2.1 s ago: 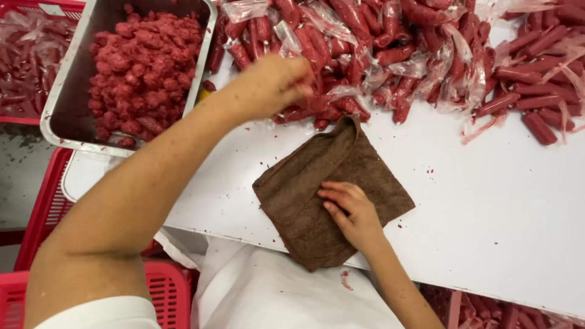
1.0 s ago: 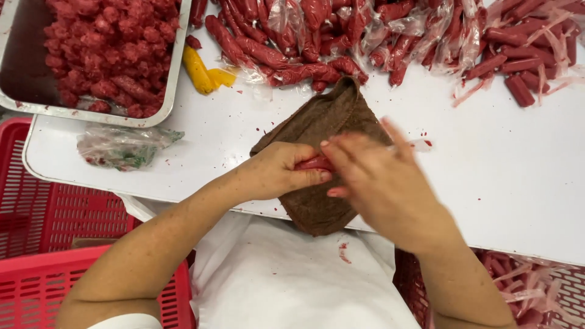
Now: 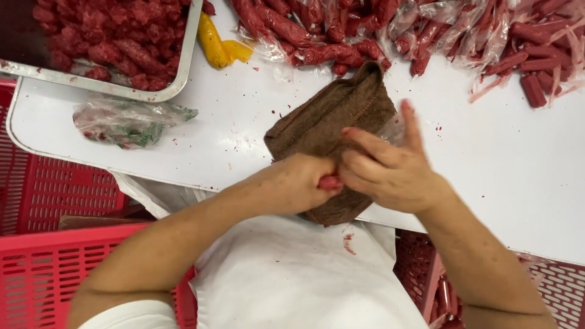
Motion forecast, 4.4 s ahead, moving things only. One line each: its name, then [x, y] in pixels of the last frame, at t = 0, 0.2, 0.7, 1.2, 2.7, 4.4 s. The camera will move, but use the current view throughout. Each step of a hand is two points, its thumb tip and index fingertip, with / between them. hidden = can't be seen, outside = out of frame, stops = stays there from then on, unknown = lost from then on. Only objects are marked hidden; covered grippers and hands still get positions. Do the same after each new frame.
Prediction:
red sausage in clear plastic casing: [328, 183] [295, 183] [181, 229] [279, 118] [363, 173] hidden
left hand: [336, 190]/[326, 189] [298, 210]/[308, 190] [190, 232]/[219, 228] [284, 106]/[292, 101] [356, 169]/[357, 164] [360, 165]/[378, 145]
right hand: [348, 163]/[341, 160] [354, 154]/[354, 161] [306, 61]/[311, 57] [254, 128]/[229, 100] [372, 174]/[365, 178] outside

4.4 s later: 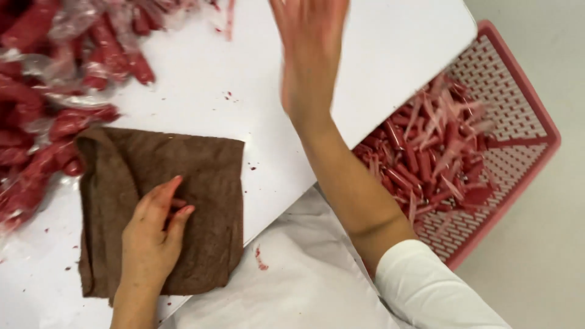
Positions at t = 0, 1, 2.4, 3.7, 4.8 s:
red sausage in clear plastic casing: [41, 169] [42, 162] [169, 208] [146, 250] outside
left hand: [187, 210]/[178, 179] [41, 184]/[19, 177] [135, 210]/[50, 175] [164, 259]/[141, 231] outside
right hand: [302, 6]/outside [295, 163]/[281, 147] [214, 117]/[166, 167] [127, 254]/[140, 242] outside

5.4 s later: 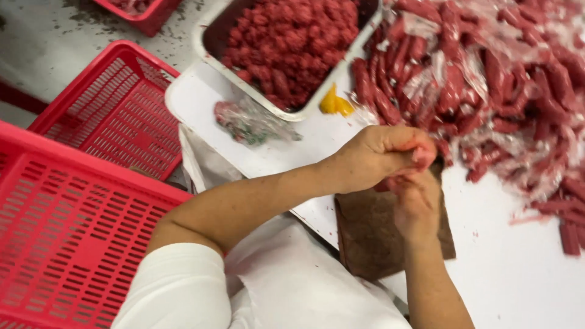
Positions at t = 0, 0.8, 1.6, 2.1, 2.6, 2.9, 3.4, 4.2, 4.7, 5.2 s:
red sausage in clear plastic casing: [395, 181] [392, 262] [418, 244] [417, 224] [401, 219] [412, 226] outside hidden hidden hidden
red sausage in clear plastic casing: [388, 105] [388, 105] [388, 105] [388, 105] [388, 105] [388, 105] [388, 105] [392, 162] [352, 180] [404, 208]
left hand: [427, 157]/[436, 153] [364, 270]/[362, 272] [424, 246]/[416, 248] [409, 257]/[414, 233] [392, 250]/[404, 231] [420, 232]/[419, 233] [428, 163]/[454, 145] [416, 132]/[434, 123] [349, 169]/[365, 172] [401, 223]/[396, 207]
right hand: [396, 184]/[390, 187] [417, 297]/[398, 296] [425, 246]/[422, 247] [414, 233]/[414, 230] [412, 218]/[420, 214] [410, 221]/[413, 215] outside [394, 224]/[394, 207] [397, 229]/[398, 216] [483, 198]/[471, 177]

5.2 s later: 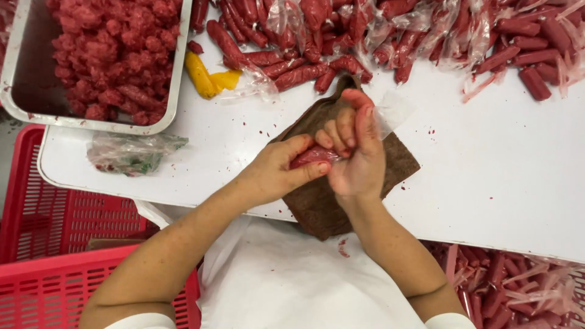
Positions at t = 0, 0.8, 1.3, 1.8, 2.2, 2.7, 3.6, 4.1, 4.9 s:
red sausage in clear plastic casing: [313, 157] [286, 180] [267, 173] [154, 229] [217, 144] [330, 173] [328, 195] [343, 188] [338, 175]
left hand: [323, 171]/[319, 155] [309, 195]/[291, 180] [282, 201]/[282, 128] [175, 218]/[189, 215] [219, 133]/[222, 121] [249, 175]/[268, 161] [343, 200]/[349, 201] [343, 186]/[341, 193] [339, 190]/[332, 162]
right hand: [378, 106]/[359, 90] [316, 160]/[313, 174] [298, 167]/[298, 164] [136, 16]/outside [208, 139]/[186, 110] [316, 171]/[322, 173] [361, 189]/[362, 189] [351, 188]/[352, 192] [343, 173]/[360, 160]

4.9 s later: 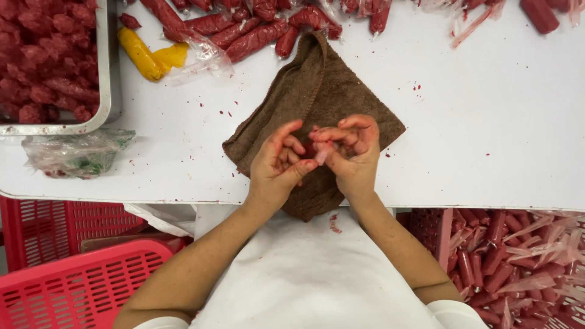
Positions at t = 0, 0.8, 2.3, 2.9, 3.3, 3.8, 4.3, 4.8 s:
red sausage in clear plastic casing: [313, 147] outside hidden hidden hidden hidden hidden hidden
red sausage in clear plastic casing: [256, 40] [256, 40] [289, 154] [300, 156] [288, 151] [276, 146] [253, 141] [151, 152]
left hand: [316, 163]/[305, 133] [305, 99]/[310, 56] [261, 141]/[242, 81] [292, 173]/[281, 169] [281, 167]/[274, 165] [264, 168]/[265, 123] [189, 175]/[202, 130] [67, 161]/[67, 157]
right hand: [319, 144]/[337, 127] outside [370, 85]/[313, 113] [309, 164]/[294, 140] [285, 157]/[298, 154] [259, 155]/[252, 147] [208, 128]/[211, 121] [34, 83]/outside

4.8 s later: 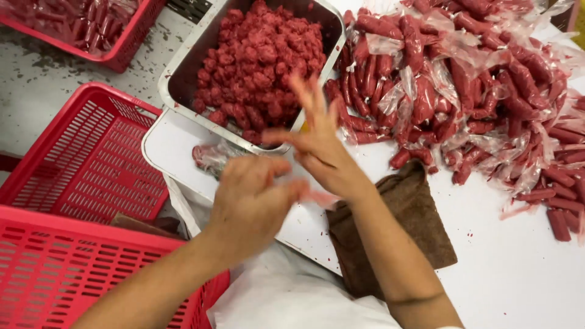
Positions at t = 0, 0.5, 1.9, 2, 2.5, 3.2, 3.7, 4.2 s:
red sausage in clear plastic casing: [288, 190] [380, 209] [406, 218] [401, 244] [394, 237] [425, 227] hidden hidden
left hand: [302, 191]/[309, 190] [383, 214]/[385, 211] [423, 248]/[417, 260] [421, 249]/[414, 260] [410, 271]/[400, 251] [457, 182]/[457, 177] [501, 131]/[517, 131] [526, 117]/[542, 116]
right hand: [298, 128]/[272, 130] [387, 213]/[377, 219] [440, 253]/[429, 256] [428, 256]/[421, 258] [407, 246]/[408, 241] [462, 208]/[449, 208] [549, 215]/[543, 202] [448, 244]/[437, 233]

